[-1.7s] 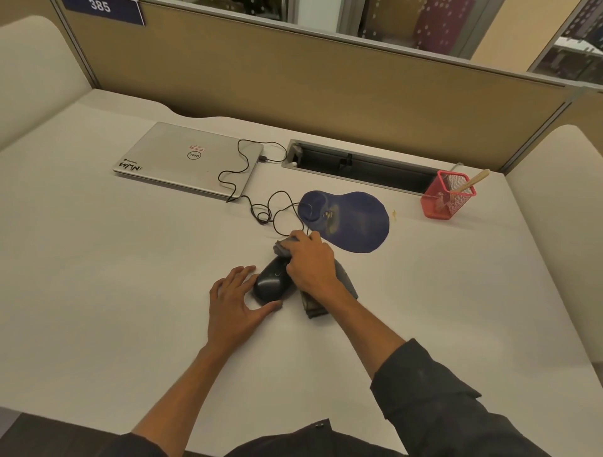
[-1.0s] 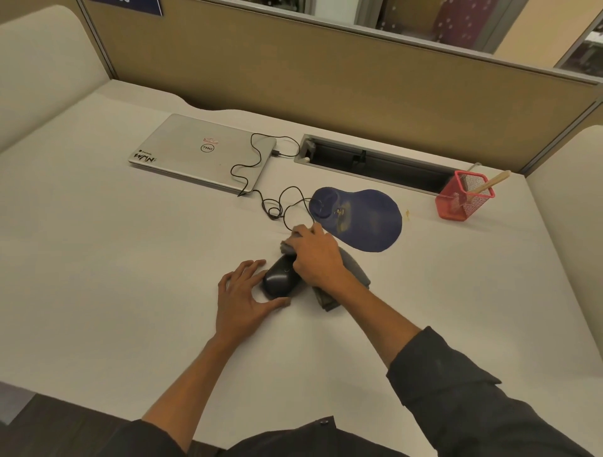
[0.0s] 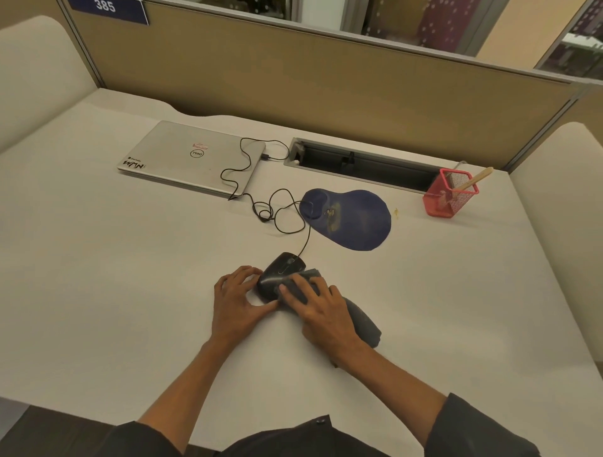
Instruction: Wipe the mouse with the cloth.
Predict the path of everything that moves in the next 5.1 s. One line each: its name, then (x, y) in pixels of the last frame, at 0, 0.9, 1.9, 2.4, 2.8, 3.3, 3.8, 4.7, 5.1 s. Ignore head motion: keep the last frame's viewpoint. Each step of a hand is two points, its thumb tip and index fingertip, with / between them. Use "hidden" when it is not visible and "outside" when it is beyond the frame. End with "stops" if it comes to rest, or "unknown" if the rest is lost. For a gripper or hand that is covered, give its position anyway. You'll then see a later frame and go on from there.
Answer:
folded dark grey cloth: (341, 315) (340, 298) (334, 285) (333, 288) (334, 289) (331, 292) (341, 295) (340, 305) (330, 302)
right hand: (309, 318)/(287, 289) (309, 272)/(298, 250) (300, 248)/(298, 236) (300, 257)/(292, 249) (301, 256)/(293, 248) (301, 257)/(294, 249) (306, 263)/(297, 252) (302, 275)/(292, 258) (299, 267)/(290, 255)

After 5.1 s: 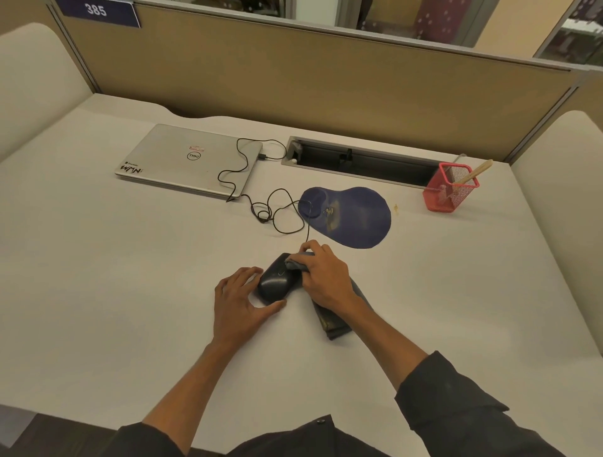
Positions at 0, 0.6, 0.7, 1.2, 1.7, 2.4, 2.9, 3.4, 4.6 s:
folded dark grey cloth: (332, 302) (330, 299) (329, 302) (313, 313) (321, 306) (331, 312) (341, 307) (343, 305) (340, 294)
right hand: (299, 267)/(290, 255) (299, 263)/(294, 252) (296, 265)/(293, 253) (296, 269)/(299, 259) (295, 267)/(293, 254) (303, 267)/(297, 259) (307, 279)/(298, 258) (306, 277)/(299, 261) (301, 273)/(289, 257)

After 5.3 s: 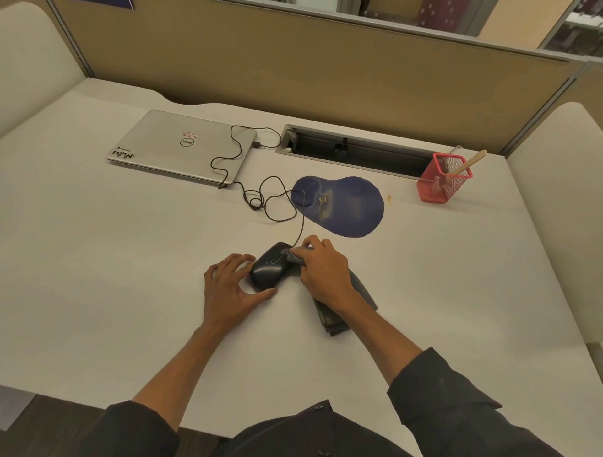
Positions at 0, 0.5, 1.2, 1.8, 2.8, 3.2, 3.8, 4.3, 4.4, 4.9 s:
folded dark grey cloth: (334, 297) (342, 288) (338, 285) (330, 286) (322, 300) (322, 275) (324, 268) (302, 286) (310, 291) (345, 281)
left hand: (276, 289)/(260, 266) (275, 288)/(259, 267) (276, 289)/(258, 266) (276, 289)/(259, 268) (276, 288)/(259, 266) (276, 287)/(260, 265) (277, 289)/(259, 262) (261, 286)/(261, 264) (266, 288)/(260, 263) (275, 289)/(260, 264)
right hand: (300, 260)/(290, 244) (307, 259)/(297, 243) (300, 260)/(289, 242) (294, 264)/(281, 246) (282, 283)/(271, 263) (284, 260)/(271, 246) (283, 251)/(271, 243) (263, 300)/(250, 287) (273, 303)/(258, 285) (310, 257)/(299, 241)

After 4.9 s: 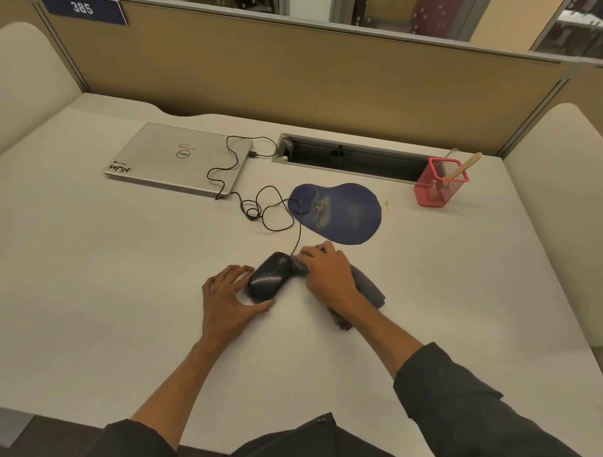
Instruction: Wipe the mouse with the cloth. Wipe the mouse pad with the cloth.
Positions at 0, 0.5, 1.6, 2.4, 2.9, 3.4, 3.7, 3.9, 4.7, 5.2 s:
folded dark grey cloth: (344, 289) (330, 290) (356, 230) (349, 225) (350, 253) (343, 242) (339, 215) (346, 238) (355, 240) (357, 241)
left hand: (273, 300)/(257, 274) (274, 299)/(258, 276) (314, 206)/(311, 185) (296, 206)/(310, 189) (294, 205)/(310, 189) (298, 209)/(310, 188) stops
right hand: (308, 266)/(296, 250) (296, 269)/(288, 251) (328, 208)/(333, 194) (327, 202)/(321, 193) (319, 225)/(310, 212) (315, 215)/(312, 206) (315, 194)/(316, 184) (319, 221)/(317, 205) (330, 214)/(322, 203) (330, 223)/(323, 204)

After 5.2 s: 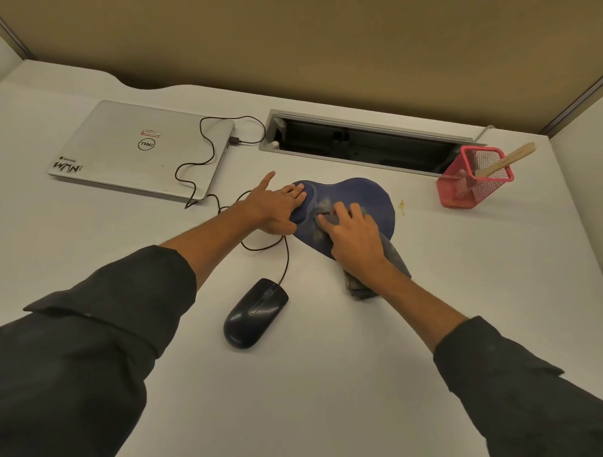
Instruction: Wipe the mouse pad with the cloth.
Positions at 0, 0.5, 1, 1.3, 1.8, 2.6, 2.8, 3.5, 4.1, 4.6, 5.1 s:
folded dark grey cloth: (365, 258) (365, 281) (356, 249) (352, 273) (342, 276) (345, 233) (356, 274) (362, 268) (342, 263) (346, 240) (357, 225)
left hand: (296, 220)/(306, 187) (300, 224)/(306, 187) (301, 226)/(307, 188) (300, 225)/(307, 188) (301, 226)/(307, 188) (300, 227)/(307, 188) (301, 227)/(307, 188) (283, 226)/(306, 189) (279, 225)/(306, 189) (297, 231)/(306, 188) (298, 231)/(306, 188)
right hand: (331, 235)/(322, 210) (328, 254)/(322, 232) (324, 226)/(324, 206) (319, 248)/(321, 228) (310, 252)/(314, 237) (314, 210)/(318, 192) (321, 252)/(314, 231) (328, 239)/(323, 219) (312, 232)/(315, 208) (316, 211)/(319, 193) (332, 202)/(330, 192)

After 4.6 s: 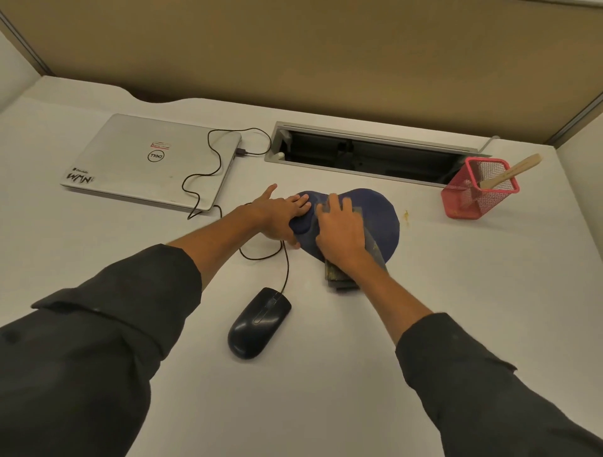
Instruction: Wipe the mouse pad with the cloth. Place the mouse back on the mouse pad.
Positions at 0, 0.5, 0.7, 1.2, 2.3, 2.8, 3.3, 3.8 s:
black wired mouse: (259, 323) (259, 323) (259, 323) (259, 323) (264, 314) (265, 320) (323, 255) (345, 231)
folded dark grey cloth: (351, 251) (362, 235) (361, 256) (425, 316) (502, 336) stops
left hand: (302, 241)/(311, 199) (303, 241)/(311, 199) (302, 242)/(310, 199) (335, 263)/(347, 222) (284, 342)/(259, 296) (276, 364)/(244, 321) (338, 286)/(308, 261) (362, 252)/(325, 233)
right hand: (321, 222)/(323, 203) (336, 212)/(335, 202) (327, 235)/(329, 214) (405, 274)/(408, 245) (366, 354)/(377, 308) (363, 352)/(375, 308) (365, 346)/(376, 305) (365, 343)/(378, 303)

